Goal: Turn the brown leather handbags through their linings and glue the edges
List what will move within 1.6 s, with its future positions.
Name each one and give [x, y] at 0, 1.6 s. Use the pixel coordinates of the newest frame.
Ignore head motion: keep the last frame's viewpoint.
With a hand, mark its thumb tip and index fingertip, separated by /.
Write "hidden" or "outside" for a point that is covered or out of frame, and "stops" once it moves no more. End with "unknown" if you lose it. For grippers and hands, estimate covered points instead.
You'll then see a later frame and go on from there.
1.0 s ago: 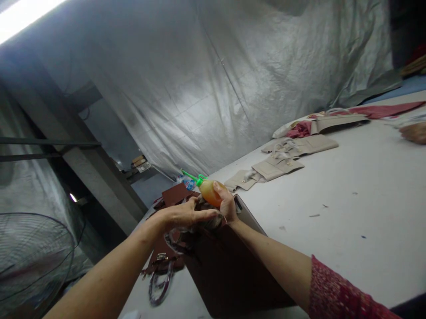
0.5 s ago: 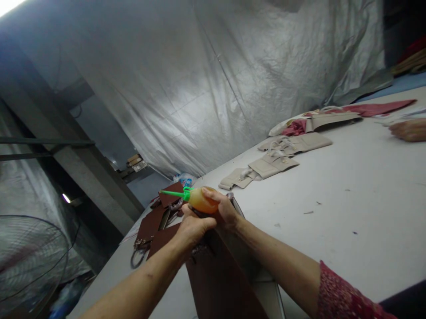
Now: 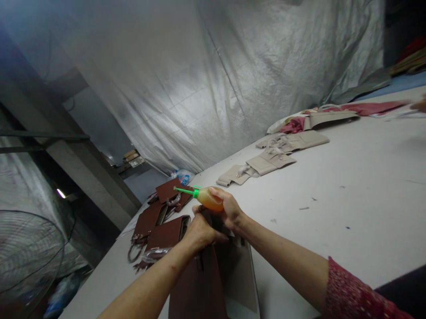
glue bottle with green nozzle: [209, 199] [325, 253]
right hand: [210, 190]/[206, 194] [317, 241]/[315, 240]

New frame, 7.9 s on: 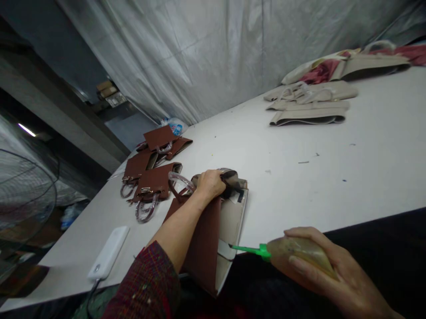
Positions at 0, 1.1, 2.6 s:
glue bottle with green nozzle: [298, 258] [307, 227] [296, 219]
brown leather handbag: [206, 232] [215, 210] [218, 223]
left hand: [222, 181]/[223, 176] [202, 188]/[202, 182] [201, 244]/[209, 242]
right hand: [291, 256]/[285, 241] [302, 225]/[298, 213] [291, 215]/[288, 207]

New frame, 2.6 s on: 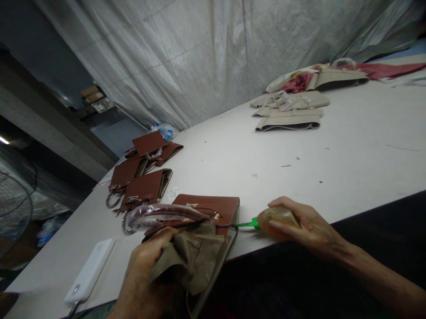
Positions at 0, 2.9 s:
glue bottle with green nozzle: [276, 222] [279, 243]
left hand: [181, 256]/[190, 252] [173, 272]/[176, 265]
right hand: [271, 219]/[269, 211] [275, 244]/[271, 234]

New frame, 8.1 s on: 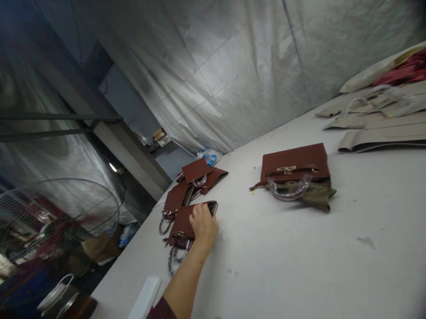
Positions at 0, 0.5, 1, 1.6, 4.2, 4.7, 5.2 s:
brown leather handbag: [188, 222] [192, 226] [230, 287] outside outside outside outside
left hand: [213, 218]/[207, 207] [183, 219]/[185, 216] [206, 238]/[219, 238] [210, 257]/[224, 261] outside unknown

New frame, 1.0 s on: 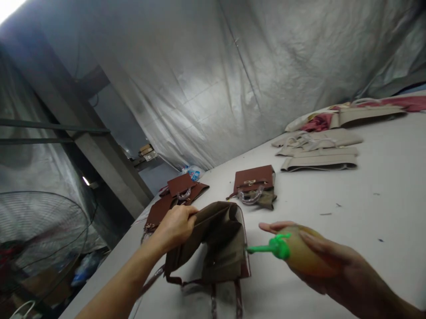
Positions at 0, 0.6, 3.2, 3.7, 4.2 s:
glue bottle with green nozzle: [306, 253] [276, 264] [322, 253] [322, 259] [272, 272]
brown leather handbag: [210, 244] [220, 265] [230, 273] [228, 274] [225, 274]
left hand: [197, 217]/[204, 219] [200, 223]/[207, 228] [222, 272]/[208, 275] unknown
right hand: [301, 233]/[273, 225] [268, 247]/[243, 240] [313, 233]/[299, 235] [313, 246]/[303, 246] [267, 249]/[253, 256]

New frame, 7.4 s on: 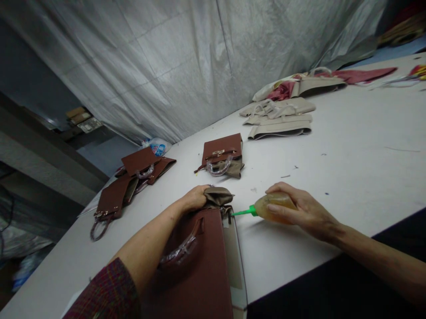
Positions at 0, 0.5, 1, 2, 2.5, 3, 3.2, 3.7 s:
glue bottle with green nozzle: [274, 207] [266, 202] [265, 209] [275, 228] [280, 246] [286, 269] [291, 287] [291, 282]
brown leather handbag: [198, 264] [199, 265] [199, 266] [198, 271] [199, 271] [198, 273] [198, 273] [194, 270]
right hand: [268, 204]/[268, 199] [258, 205]/[260, 198] [256, 210]/[260, 204] [272, 234]/[269, 227] [278, 249]/[273, 243] [284, 271]/[274, 264] [287, 285]/[279, 280] [286, 283]/[283, 281]

